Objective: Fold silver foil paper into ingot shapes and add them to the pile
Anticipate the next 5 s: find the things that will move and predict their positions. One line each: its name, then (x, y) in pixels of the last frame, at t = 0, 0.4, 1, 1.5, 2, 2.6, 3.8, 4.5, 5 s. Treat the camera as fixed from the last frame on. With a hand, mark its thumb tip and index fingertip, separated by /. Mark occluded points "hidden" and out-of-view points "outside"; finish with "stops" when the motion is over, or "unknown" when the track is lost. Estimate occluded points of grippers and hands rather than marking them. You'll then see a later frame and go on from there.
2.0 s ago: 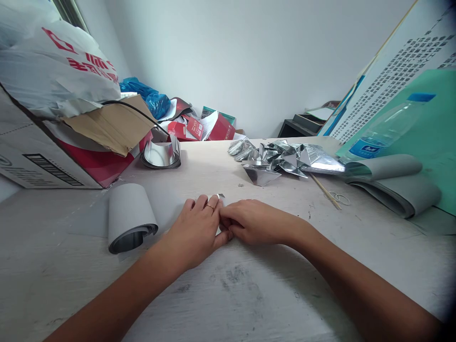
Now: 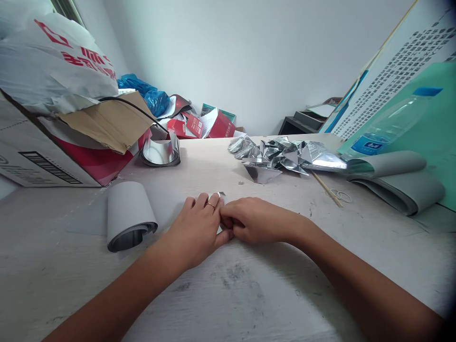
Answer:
left hand: (231, 225)/(225, 206) (231, 225)/(225, 205) (231, 226)/(224, 202) (230, 226)/(224, 203) (231, 226)/(224, 203) (232, 229)/(226, 205) (223, 228)/(228, 203) (218, 222)/(226, 213) (221, 221)/(220, 228)
right hand: (238, 228)/(235, 230) (236, 228)/(234, 229) (235, 228)/(234, 229) (235, 228)/(234, 229) (237, 227)/(233, 229) (234, 226)/(228, 207) (234, 208)/(227, 202) (232, 202)/(225, 200) (237, 196)/(233, 199)

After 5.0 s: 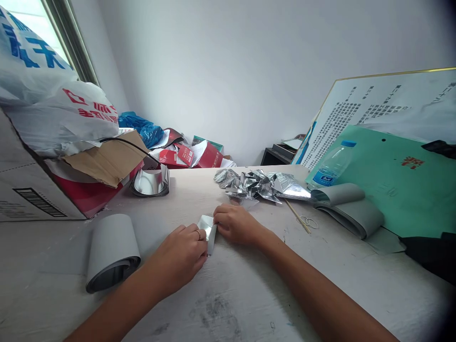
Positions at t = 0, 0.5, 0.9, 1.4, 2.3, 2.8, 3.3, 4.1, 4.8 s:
small folded silver foil sheet: (208, 233) (207, 232) (204, 227) stops
left hand: (203, 252)/(203, 260) (202, 251)/(199, 258) (195, 243)/(198, 240) (189, 238)/(192, 241) (189, 234)/(191, 242) (189, 235)/(191, 243) (191, 236)/(192, 245) (189, 235)/(192, 241) (188, 231)/(189, 239)

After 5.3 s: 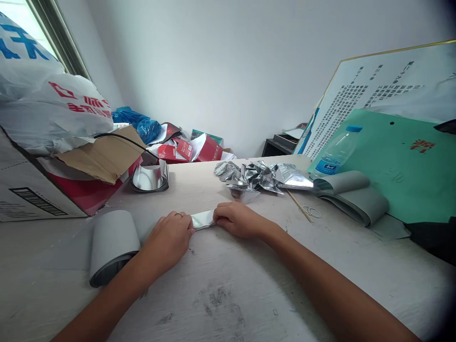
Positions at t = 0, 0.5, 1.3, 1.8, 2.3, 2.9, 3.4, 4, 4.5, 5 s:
left hand: (188, 226)/(190, 234) (189, 227)/(190, 235) (193, 233)/(190, 244) (200, 233)/(196, 241) (201, 233)/(197, 243) (201, 232)/(196, 242) (202, 232)/(197, 243) (203, 233)/(197, 243) (205, 240)/(200, 244) (205, 239)/(200, 244)

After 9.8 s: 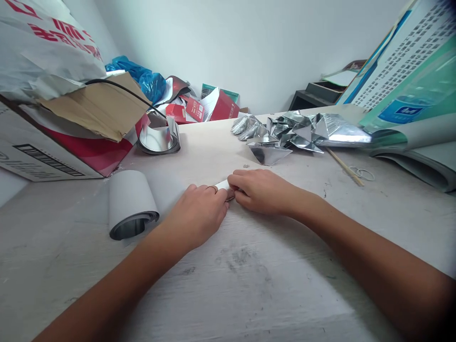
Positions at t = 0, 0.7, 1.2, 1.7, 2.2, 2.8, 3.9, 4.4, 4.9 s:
left hand: (226, 201)/(223, 206) (226, 202)/(222, 207) (225, 202)/(222, 207) (225, 202)/(222, 206) (224, 202)/(223, 205) (225, 202)/(223, 205) (227, 204)/(221, 210) (222, 198)/(212, 206) (216, 198)/(206, 206)

